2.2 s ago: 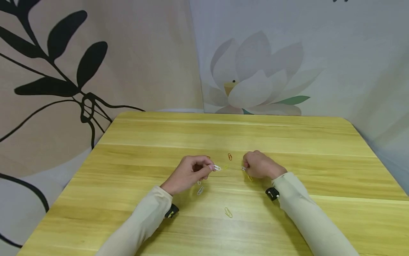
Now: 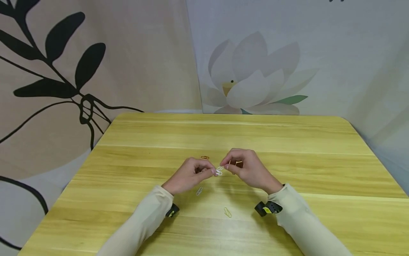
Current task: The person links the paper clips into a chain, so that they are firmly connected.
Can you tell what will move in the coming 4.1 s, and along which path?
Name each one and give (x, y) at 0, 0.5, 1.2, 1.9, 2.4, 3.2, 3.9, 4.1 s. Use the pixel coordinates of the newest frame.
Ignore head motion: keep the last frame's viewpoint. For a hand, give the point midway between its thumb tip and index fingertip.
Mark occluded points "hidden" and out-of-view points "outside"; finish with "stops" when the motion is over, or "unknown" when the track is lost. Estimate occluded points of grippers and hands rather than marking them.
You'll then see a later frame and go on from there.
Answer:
left hand: (212, 173) (213, 174) (211, 174) (210, 165) (213, 175) (211, 172) stops
right hand: (218, 167) (217, 168) (217, 170) (217, 166) (215, 169) (218, 179) (220, 208) (220, 209)

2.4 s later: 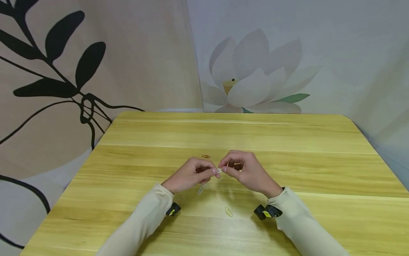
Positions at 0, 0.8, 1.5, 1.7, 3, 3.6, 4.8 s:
yellow paper clip: (229, 211) (229, 211) (229, 211) (229, 211) (222, 189) (223, 179) (225, 174)
right hand: (216, 168) (220, 179) (222, 208) (222, 209) (219, 187) (221, 177) (225, 171)

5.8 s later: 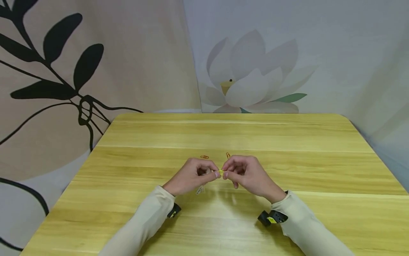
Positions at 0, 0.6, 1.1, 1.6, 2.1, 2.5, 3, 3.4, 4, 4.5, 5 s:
right hand: (221, 173) (233, 161) (241, 166) (246, 174) (245, 175) (244, 176) (248, 175) (248, 174) (249, 175) (245, 173) (239, 173)

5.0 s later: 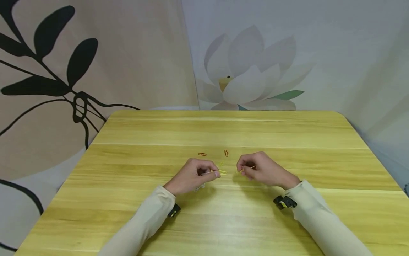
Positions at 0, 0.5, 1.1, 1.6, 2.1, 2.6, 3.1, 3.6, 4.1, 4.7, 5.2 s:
yellow paper clip: (222, 172) (224, 172) (225, 170) (226, 171) (226, 172) (226, 174) (225, 173) (223, 171) (220, 168) (212, 170) hidden
yellow paper clip: (241, 170) (230, 167) (229, 167) (228, 168) (227, 169) (226, 170) (226, 169) (225, 169) (223, 172) stops
right hand: (238, 171) (230, 165) (229, 167) (228, 167) (226, 171) (225, 173) (225, 172) (226, 173) (224, 176) (225, 174) (221, 178)

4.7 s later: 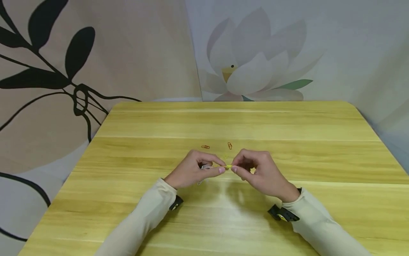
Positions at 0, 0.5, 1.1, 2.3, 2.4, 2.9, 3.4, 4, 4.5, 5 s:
yellow paper clip: (229, 167) (226, 167) (219, 159) (220, 163) (221, 163) (221, 163) stops
left hand: (221, 169) (219, 166) (213, 159) (213, 162) (214, 162) (214, 161) stops
right hand: (229, 169) (225, 174) (237, 151) (226, 159) (227, 159) (224, 155) (218, 151) (219, 156) (220, 156) (222, 158)

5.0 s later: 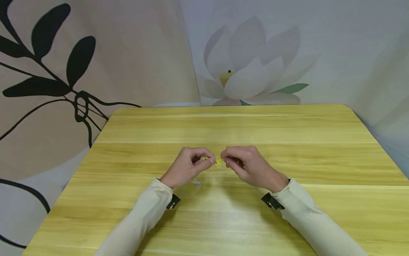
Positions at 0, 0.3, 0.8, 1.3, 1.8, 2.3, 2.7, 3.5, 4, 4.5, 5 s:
paper clip chain: (201, 166) (200, 165) (205, 163) (201, 160) (196, 164) (195, 163) (192, 165) stops
yellow paper clip: (217, 164) (216, 162) (219, 156) hidden hidden hidden hidden hidden hidden hidden hidden
yellow paper clip: (220, 161) (222, 163) (223, 152) (220, 148) (216, 150) (216, 150) (212, 152) stops
left hand: (212, 162) (211, 161) (217, 157) (213, 152) (208, 152) (205, 152) (202, 154) stops
right hand: (220, 161) (221, 163) (222, 153) (220, 150) (214, 153) (202, 182) (199, 185) (200, 184) (191, 173) (195, 174) (199, 179)

